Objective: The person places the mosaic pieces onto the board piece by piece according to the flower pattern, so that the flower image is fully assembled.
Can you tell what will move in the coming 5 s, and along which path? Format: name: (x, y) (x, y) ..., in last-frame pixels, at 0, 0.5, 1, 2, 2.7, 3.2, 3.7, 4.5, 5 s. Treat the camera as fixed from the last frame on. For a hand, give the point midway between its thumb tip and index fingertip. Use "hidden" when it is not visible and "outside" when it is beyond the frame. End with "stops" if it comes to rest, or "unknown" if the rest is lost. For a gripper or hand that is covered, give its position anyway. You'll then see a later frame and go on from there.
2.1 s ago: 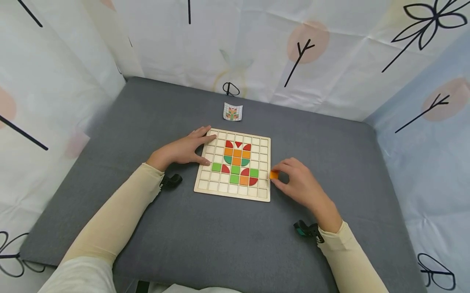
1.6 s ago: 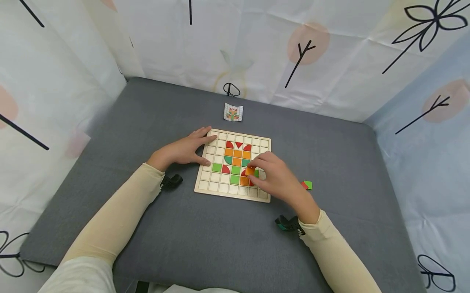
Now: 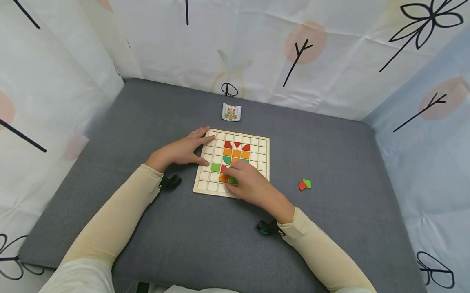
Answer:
red quarter-circle mosaic tile: (303, 186) (303, 186) (303, 186) (303, 185) (293, 179) (264, 173) (235, 174) (216, 175) (215, 176)
right hand: (224, 181) (247, 182) (290, 180) (302, 188) (293, 181) (263, 176) (235, 177) (213, 176) (212, 178)

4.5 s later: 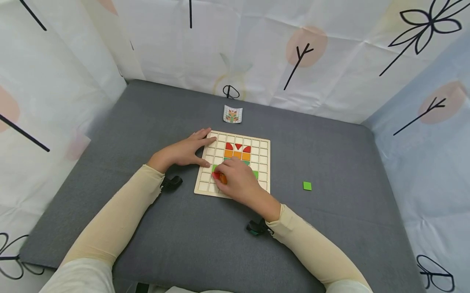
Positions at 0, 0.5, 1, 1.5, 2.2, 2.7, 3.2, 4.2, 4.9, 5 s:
green square mosaic tile: (307, 186) (307, 186) (307, 186) (307, 186) (307, 186) (307, 186) (308, 186) (297, 181) (266, 184) (261, 185)
right hand: (214, 177) (213, 180) (228, 175) (266, 168) (291, 172) (310, 178) (310, 186) (298, 184) (265, 185) (261, 186)

